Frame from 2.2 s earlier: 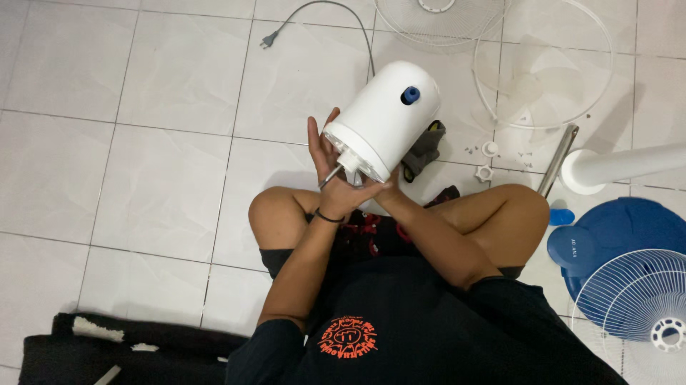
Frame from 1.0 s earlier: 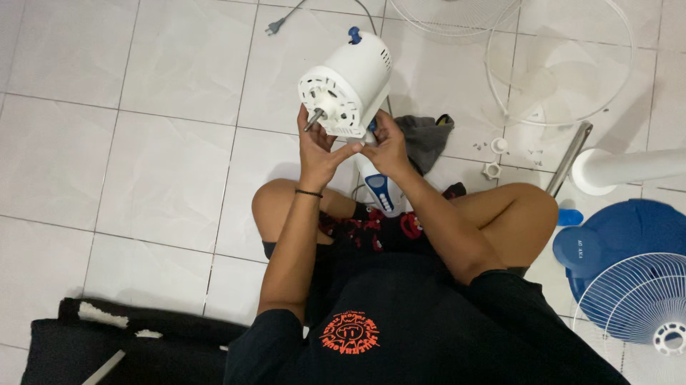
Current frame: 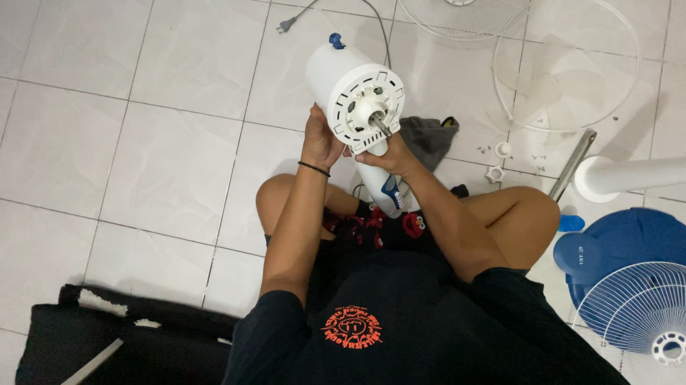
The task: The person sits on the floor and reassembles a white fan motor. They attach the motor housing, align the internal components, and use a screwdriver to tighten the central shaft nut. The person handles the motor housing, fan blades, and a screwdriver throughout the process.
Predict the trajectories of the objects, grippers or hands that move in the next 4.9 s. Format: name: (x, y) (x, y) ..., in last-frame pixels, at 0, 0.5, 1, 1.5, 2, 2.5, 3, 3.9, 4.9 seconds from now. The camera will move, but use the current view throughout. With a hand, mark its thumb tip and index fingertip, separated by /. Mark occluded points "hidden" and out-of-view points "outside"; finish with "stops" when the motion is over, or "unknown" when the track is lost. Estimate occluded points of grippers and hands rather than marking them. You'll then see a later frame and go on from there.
white fan motor with neck and control panel: (357, 96) (353, 113) (348, 113) (345, 115) (340, 117) (335, 118) (333, 118) (334, 116) (328, 114)
left hand: (312, 110)/(334, 87) (306, 117)/(336, 101) (371, 156)/(336, 98) (358, 146)/(320, 93) (342, 143)/(296, 111) (338, 141)/(295, 107) (336, 141)/(295, 109) (336, 137)/(293, 117) (350, 133)/(296, 97)
right hand: (358, 159)/(355, 134) (358, 166)/(351, 153) (353, 164)/(357, 134) (351, 164)/(353, 133) (348, 166)/(350, 138) (345, 165)/(347, 138) (344, 165)/(348, 133) (343, 161)/(349, 130) (340, 159)/(344, 127)

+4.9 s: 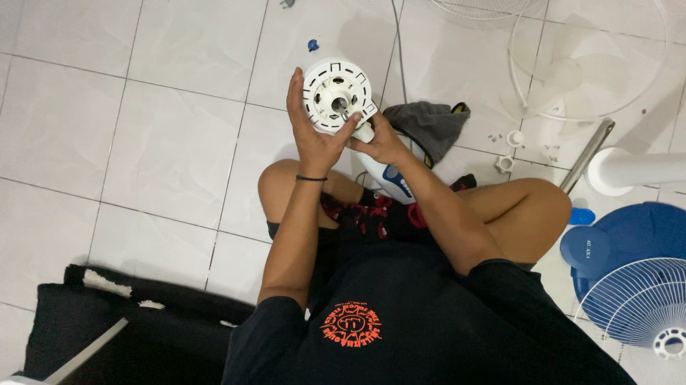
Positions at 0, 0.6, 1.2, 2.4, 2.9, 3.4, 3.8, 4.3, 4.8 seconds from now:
white fan motor with neck and control panel: (333, 94) (313, 111) (328, 113) (334, 115) (307, 128) (316, 105) (314, 115) stops
left hand: (358, 116)/(298, 77) (336, 121)/(282, 92) (347, 120)/(304, 95) (352, 137)/(304, 95) (346, 152)/(337, 138) (346, 141)/(338, 129) (350, 143)/(340, 136) (339, 147)/(331, 127) (331, 144)/(325, 128)
right hand: (346, 142)/(352, 107) (345, 147)/(348, 121) (358, 147)/(360, 127) (384, 163)/(387, 139) (358, 172)/(364, 146) (348, 170)/(362, 142) stops

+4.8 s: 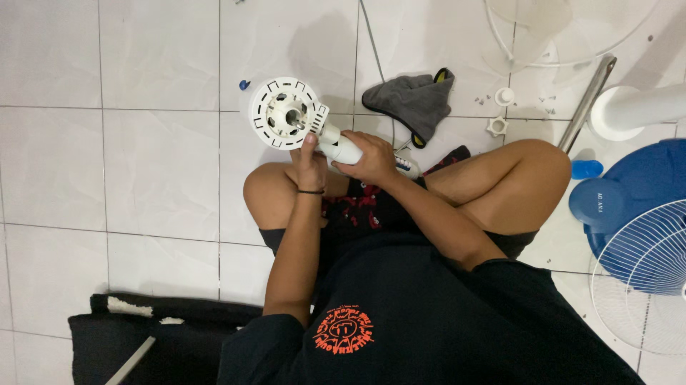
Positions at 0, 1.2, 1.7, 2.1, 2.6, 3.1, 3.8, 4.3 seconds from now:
green-handled screwdriver: hidden hidden hidden hidden hidden hidden (420, 136) (425, 83)
grey cloth with yellow patch: (411, 103) (411, 103) (411, 103) (411, 103) (411, 103) (411, 103) (411, 103) (395, 95)
left hand: (311, 137)/(303, 120) (316, 134)/(309, 126) (331, 133)/(314, 123) (304, 132)/(287, 117) (317, 130)/(296, 114) (318, 129)/(301, 115) (312, 128)/(295, 111) (314, 125)/(294, 110)
right hand: (335, 163)/(341, 132) (339, 163)/(344, 135) (344, 163)/(353, 130) (456, 119)/(456, 113) (492, 112)/(489, 108) (432, 126)/(419, 107) (435, 144)/(435, 134) (408, 102)/(421, 101)

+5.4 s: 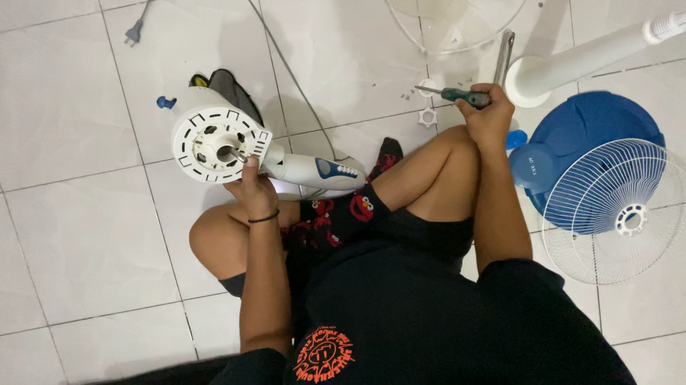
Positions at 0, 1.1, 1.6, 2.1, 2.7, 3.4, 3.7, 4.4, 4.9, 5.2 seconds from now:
green-handled screwdriver: (454, 94) (454, 96) (450, 96) (448, 97) (448, 97) (450, 97) (447, 95) (450, 91) (443, 91) (402, 104)
small metal screw: hidden hidden hidden hidden hidden hidden (411, 95) (412, 89) (391, 78) (316, 94)
left hand: (253, 160)/(232, 145) (252, 156)/(231, 144) (252, 155)/(232, 142) (254, 154)/(231, 140) (253, 154)/(232, 141) (252, 154)/(230, 141) (252, 154)/(230, 142) (253, 152)/(231, 140) (261, 148)/(235, 139) (266, 147)/(226, 135)
right hand: (459, 101)/(474, 90) (463, 93)/(479, 88) (458, 93)/(473, 85) (459, 93)/(474, 86) (460, 91)/(473, 86) (460, 91)/(475, 85) (457, 90)/(471, 85) (462, 87)/(476, 82) (466, 88)/(482, 83) (435, 109)/(454, 93)

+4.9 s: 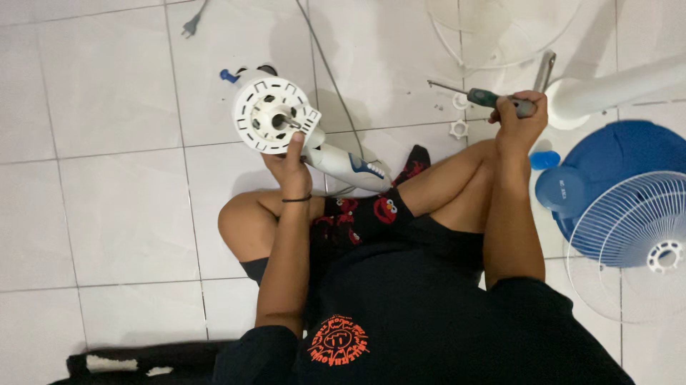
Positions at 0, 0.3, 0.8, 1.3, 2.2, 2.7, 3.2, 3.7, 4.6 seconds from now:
white fan motor with neck and control panel: (270, 111) (273, 109) (269, 110) (274, 110) (233, 131) (237, 133) (235, 141) (240, 140) (240, 140)
green-handled screwdriver: (480, 97) (444, 99) (386, 109) (379, 109) (511, 114) (488, 127) (438, 141) (399, 158) (398, 168)
small metal screw: (430, 81) (363, 83) (312, 100) (308, 100) (449, 92) (429, 105) (385, 118) hidden hidden
left hand: (299, 134)/(275, 124) (305, 132)/(269, 118) (307, 132)/(259, 117) (314, 132)/(254, 130) (251, 141)/(254, 135) (252, 143)/(258, 136) (249, 151)/(260, 146) (333, 157)/(329, 136) (339, 162)/(345, 161)
right hand: (504, 97)/(521, 93) (478, 106)/(498, 92) (415, 111)/(436, 99) (407, 111)/(428, 98) (545, 122)/(559, 117) (520, 131)/(530, 125) (466, 147)/(475, 141) (425, 159)/(435, 153) (422, 167)/(429, 160)

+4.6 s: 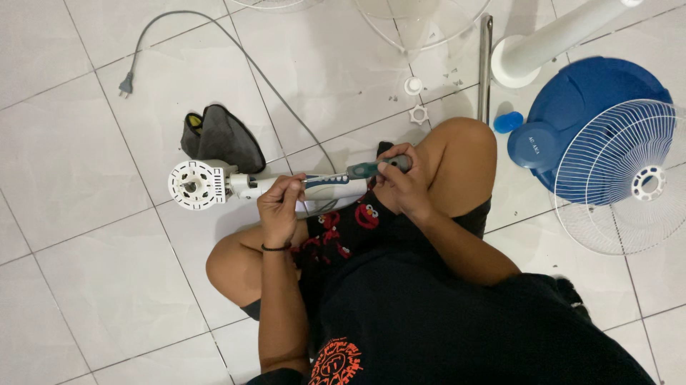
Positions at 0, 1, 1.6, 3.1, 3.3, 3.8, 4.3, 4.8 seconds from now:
white fan motor with neck and control panel: (197, 185) (197, 185) (197, 185) (220, 156) (229, 153) (210, 160) (210, 166) (215, 164)
green-handled screwdriver: (359, 171) (337, 180) (348, 160) (377, 140) (384, 138) (340, 159) (304, 167) (300, 167)
small metal screw: hidden hidden (291, 142) (322, 104) (325, 101) (261, 142) (227, 158) (225, 161)
left hand: (299, 181)/(305, 178) (281, 176)/(291, 174) (238, 186)/(232, 199) (284, 173)/(267, 158) (291, 182)/(271, 156) (273, 165)/(244, 153) (276, 170)/(244, 160) (283, 175)/(213, 170)
right hand: (382, 164)/(388, 156) (360, 187)/(355, 175) (370, 170)/(368, 159) (399, 154)/(400, 140) (406, 155)/(408, 139) (366, 176)/(370, 158) (334, 185)/(331, 163) (327, 182)/(323, 160)

